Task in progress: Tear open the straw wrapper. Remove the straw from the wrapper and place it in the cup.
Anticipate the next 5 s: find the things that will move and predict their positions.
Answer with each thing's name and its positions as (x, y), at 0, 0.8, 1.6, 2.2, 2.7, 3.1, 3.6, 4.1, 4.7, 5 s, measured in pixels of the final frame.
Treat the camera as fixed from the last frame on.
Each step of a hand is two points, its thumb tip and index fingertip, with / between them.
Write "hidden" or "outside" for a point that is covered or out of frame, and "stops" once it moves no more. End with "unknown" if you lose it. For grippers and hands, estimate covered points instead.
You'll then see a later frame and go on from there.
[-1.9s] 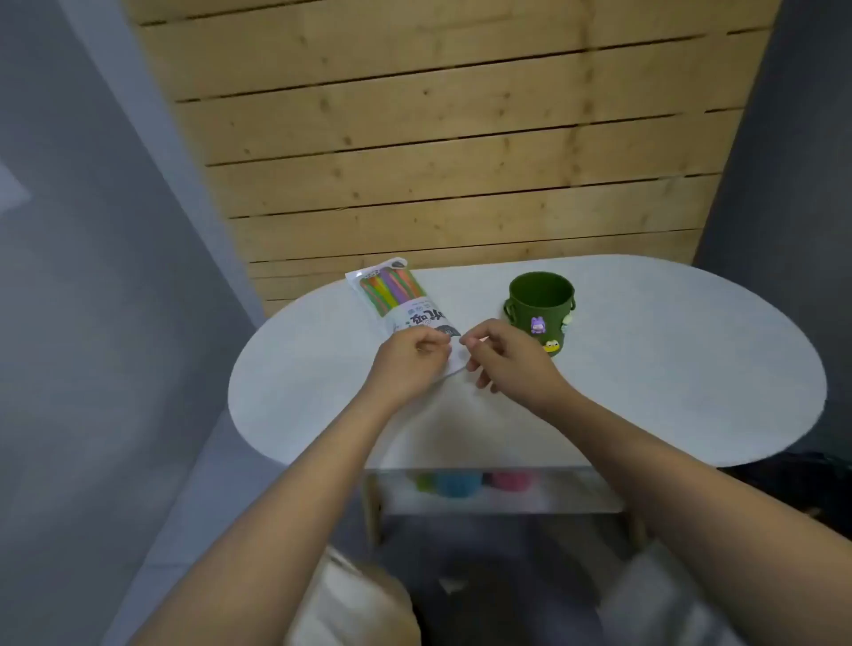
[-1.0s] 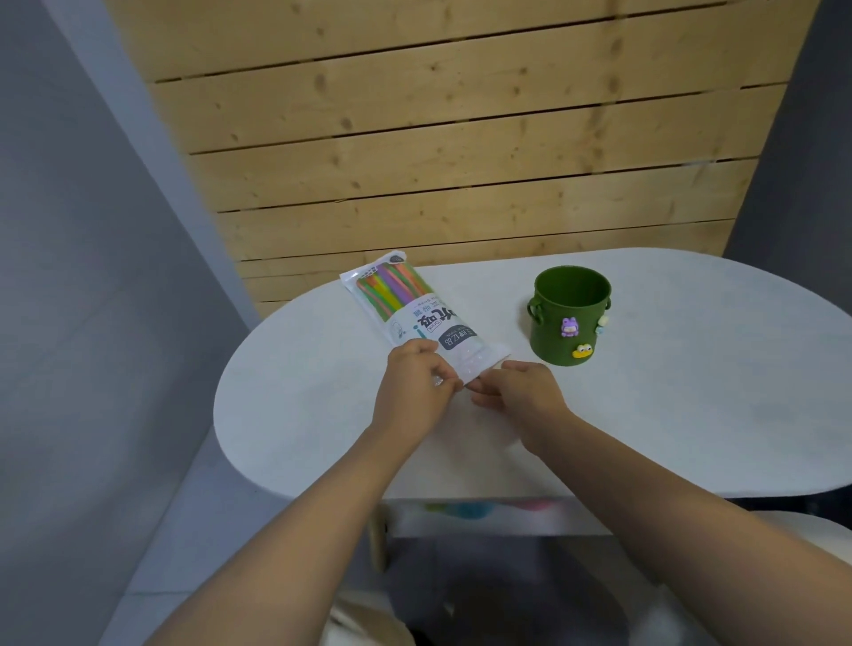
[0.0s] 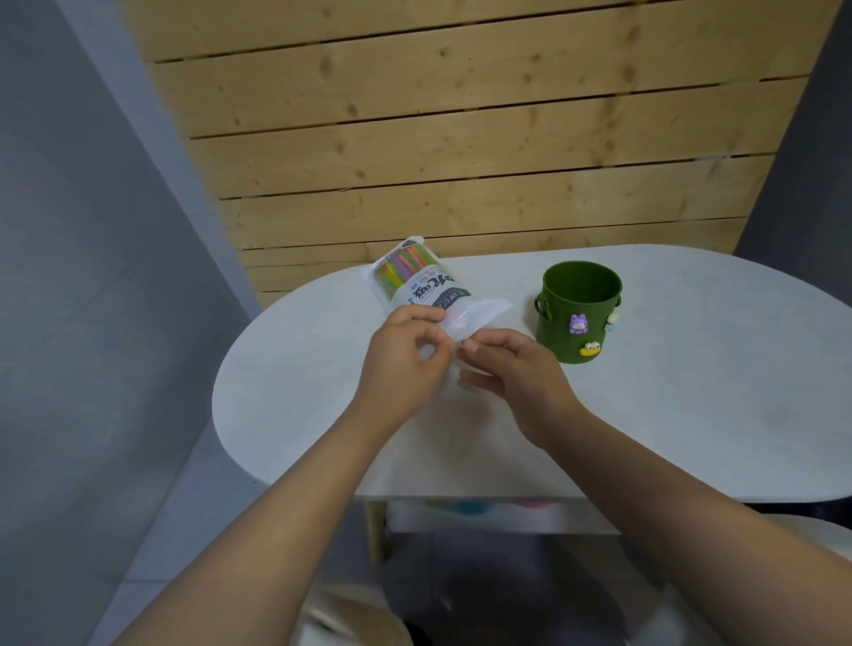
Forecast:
white plastic straw packet: (429, 289) (432, 278) (442, 277) (439, 281) (435, 289) (441, 294) (436, 304) (438, 321) (439, 315) (372, 262)
left hand: (443, 338)/(449, 349) (451, 324)/(451, 311) (446, 325)/(445, 317) (448, 322)/(447, 315) (416, 304)/(423, 304) (436, 312)/(436, 309) (448, 309)/(451, 307) (447, 326)/(415, 319) (483, 306)/(480, 308) (465, 283)/(407, 276)
right hand: (465, 345)/(466, 342) (464, 324)/(464, 319) (466, 321)/(463, 323) (464, 319)/(466, 327) (461, 338)/(464, 350) (478, 329)/(499, 322) (487, 325)/(452, 333) (482, 337)/(470, 325) (506, 326)/(486, 307) (512, 302)/(486, 312)

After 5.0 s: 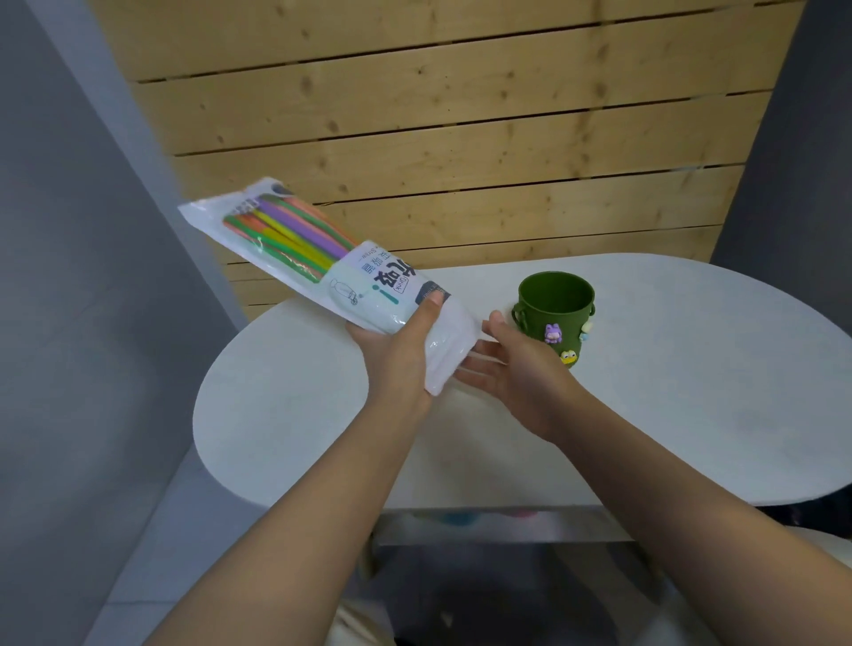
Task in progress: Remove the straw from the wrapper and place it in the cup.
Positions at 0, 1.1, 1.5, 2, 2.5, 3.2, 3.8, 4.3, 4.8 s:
white plastic straw packet: (349, 276) (317, 252) (338, 307) (327, 320) (344, 325) (341, 332) stops
bunch of mostly pink straws with green and blue: hidden hidden (471, 317) (490, 305) (533, 296) (580, 277) (650, 236) (793, 207) (714, 257)
left hand: (440, 295)/(384, 289) (438, 286)/(359, 280) (420, 288)/(387, 299) (408, 290)/(380, 300) (421, 290)/(392, 304) (417, 292)/(387, 309) (417, 298)/(391, 309) (420, 304)/(398, 314) (424, 304)/(396, 313)
right hand: (487, 313)/(463, 323) (483, 316)/(458, 340) (496, 298)/(491, 299) (527, 272)/(523, 278) (562, 256)/(543, 260) (605, 232)/(557, 252) (711, 144)/(716, 195) (845, 60)/outside (680, 145)/(685, 189)

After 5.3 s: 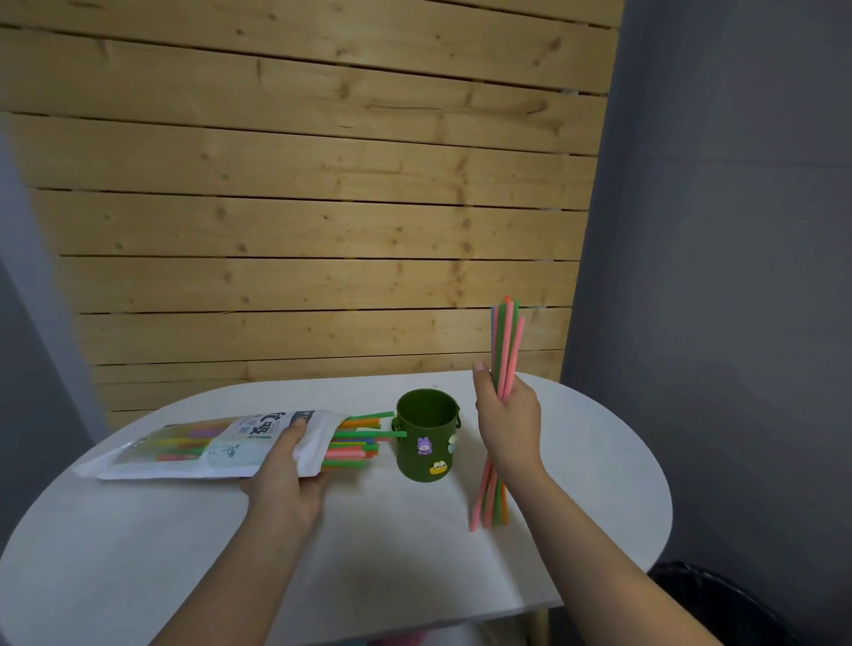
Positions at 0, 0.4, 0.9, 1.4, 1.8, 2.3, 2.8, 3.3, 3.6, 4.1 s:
white plastic straw packet: (220, 446) (230, 437) (220, 433) (226, 430) (236, 430) (253, 436) (251, 430) (214, 442) (240, 440) (235, 447)
bunch of mostly pink straws with green and blue: (499, 413) (533, 331) (466, 341) (458, 364) (480, 382) (466, 386) stops
bunch of green, orange and pink straws: hidden hidden hidden hidden hidden hidden (392, 435) (397, 423) (415, 428) (433, 423)
left hand: (308, 415)/(287, 421) (313, 412)/(293, 414) (301, 410)/(284, 409) (307, 407)/(283, 409) (317, 407)/(288, 411) (334, 416)/(306, 416) (330, 415)/(301, 413) (302, 414)/(278, 412) (321, 418)/(306, 409) (314, 417)/(296, 414)
right hand: (478, 359)/(484, 400) (534, 276)/(532, 321) (472, 302)/(468, 340) (443, 352)/(443, 364) (452, 392)/(462, 396) (426, 433)/(423, 442) (403, 425)/(401, 427) (385, 418)/(385, 420) (393, 395)/(381, 378) (375, 403)/(399, 377)

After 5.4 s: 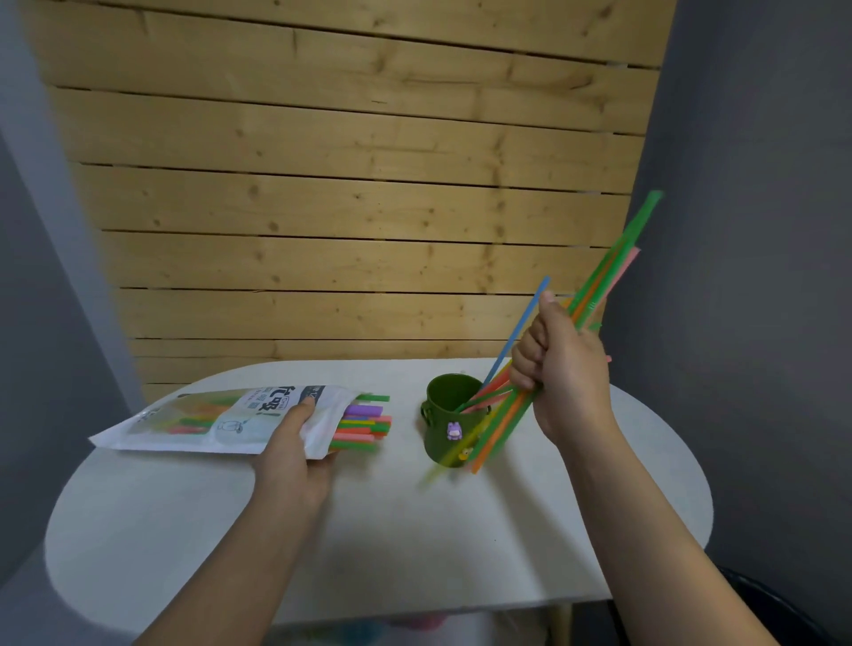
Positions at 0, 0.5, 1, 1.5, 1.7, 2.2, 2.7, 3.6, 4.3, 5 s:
white plastic straw packet: (233, 420) (234, 419) (232, 419) (241, 415) (242, 414) (250, 412) (259, 410) (272, 410) (279, 404) (303, 413)
bunch of mostly pink straws with green and blue: (513, 373) (513, 373) (513, 373) (513, 373) (513, 373) (513, 373) (513, 373) (499, 344) (478, 337) (483, 333)
bunch of green, orange and pink straws: (556, 340) (499, 380) (503, 381) (511, 325) (488, 343) (497, 355) (497, 355) (494, 344) (476, 343) (479, 338)
left hand: (318, 395)/(302, 390) (317, 394)/(298, 390) (314, 393)/(293, 390) (320, 392)/(303, 386) (322, 392)/(305, 387) (328, 389)/(304, 387) (339, 390)/(312, 385) (342, 388)/(324, 381) (349, 384)/(341, 374) (380, 397)/(373, 388)
right hand: (540, 290)/(558, 343) (475, 333)/(483, 389) (500, 305)/(487, 367) (533, 262)/(508, 310) (492, 292)/(479, 326) (518, 288)/(561, 249) (512, 349)/(534, 349) (483, 305)/(482, 308) (460, 346)/(463, 341) (486, 400)/(475, 408)

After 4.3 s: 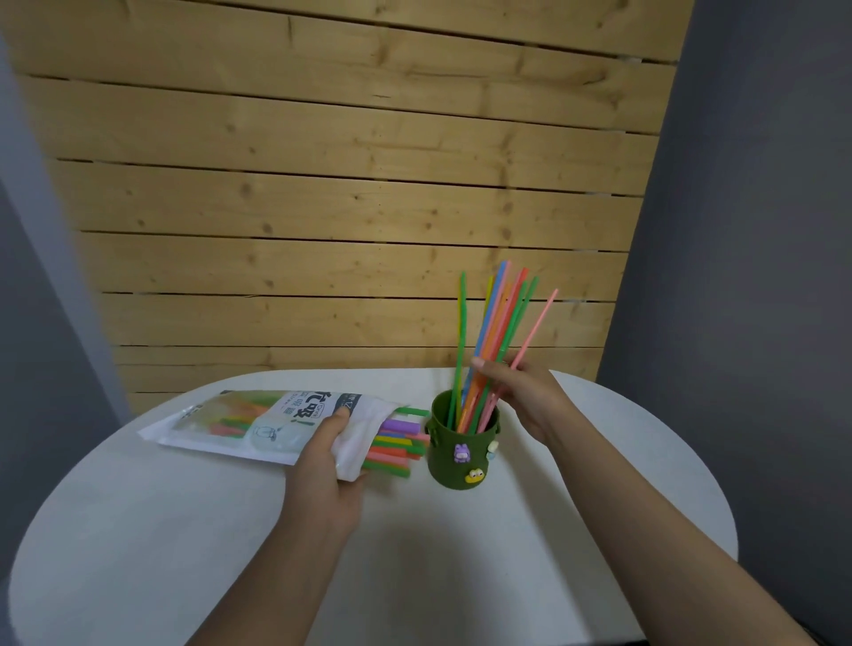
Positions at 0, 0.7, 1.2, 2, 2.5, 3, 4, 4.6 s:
white plastic straw packet: (274, 428) (300, 439) (296, 423) (271, 432) (263, 429) (276, 429) (270, 430) (242, 438)
bunch of purple, yellow, blue and orange straws: hidden hidden (447, 447) (451, 427) (473, 408) (480, 417) (567, 395) (615, 395)
left hand: (351, 405)/(342, 392) (386, 421)/(376, 408) (383, 416)/(353, 403) (360, 406)/(334, 400) (350, 400)/(324, 397) (363, 402)/(340, 395) (354, 404)/(324, 404) (335, 409)/(315, 404)
right hand: (471, 362)/(473, 355) (502, 426)/(490, 434) (434, 436)/(436, 441) (442, 402)/(444, 381) (517, 363)/(494, 359) (466, 380)/(450, 375) (610, 337)/(608, 369) (674, 345)/(664, 371)

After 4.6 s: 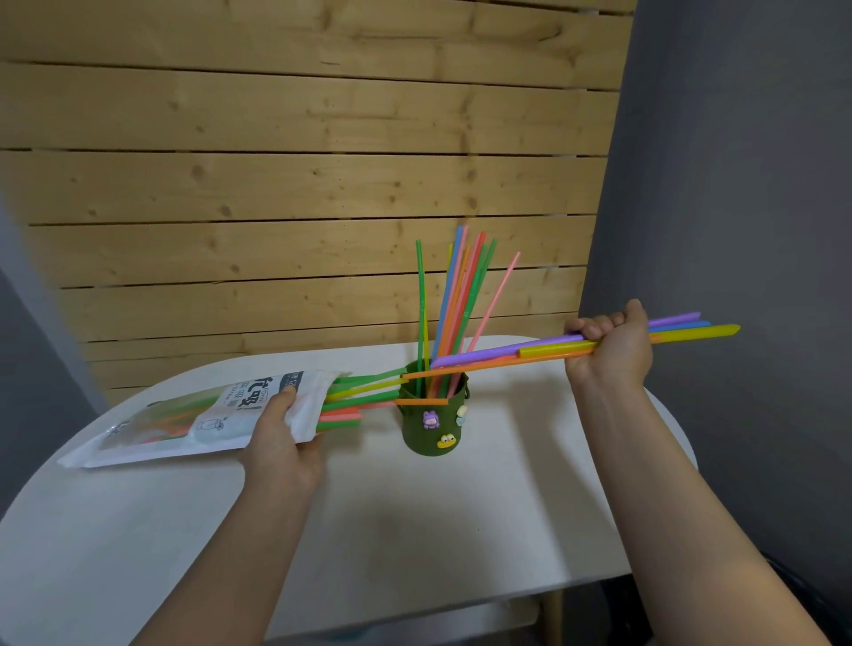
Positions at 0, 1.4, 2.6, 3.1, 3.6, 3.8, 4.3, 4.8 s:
white plastic straw packet: (206, 418) (199, 408) (210, 406) (207, 405) (244, 395) (235, 395) (170, 403) (229, 399)
bunch of purple, yellow, blue and orange straws: (566, 346) (437, 318) (432, 311) stops
bunch of mostly green straws with yellow and orange: hidden hidden hidden hidden (399, 398) (397, 395) (377, 378) (434, 376)
left hand: (300, 383)/(283, 381) (285, 377)/(265, 371) (294, 375)/(273, 368) (296, 375)/(273, 370) (334, 375)/(310, 368) (326, 373)/(304, 367) (279, 364)/(249, 365) (322, 373)/(302, 365)
right hand: (627, 297)/(616, 322) (415, 300)/(432, 296) (455, 322)/(472, 312) (415, 362)/(410, 385) (390, 368)/(394, 374) (401, 366)/(408, 386) (404, 360)/(393, 373) (393, 347)/(382, 348)

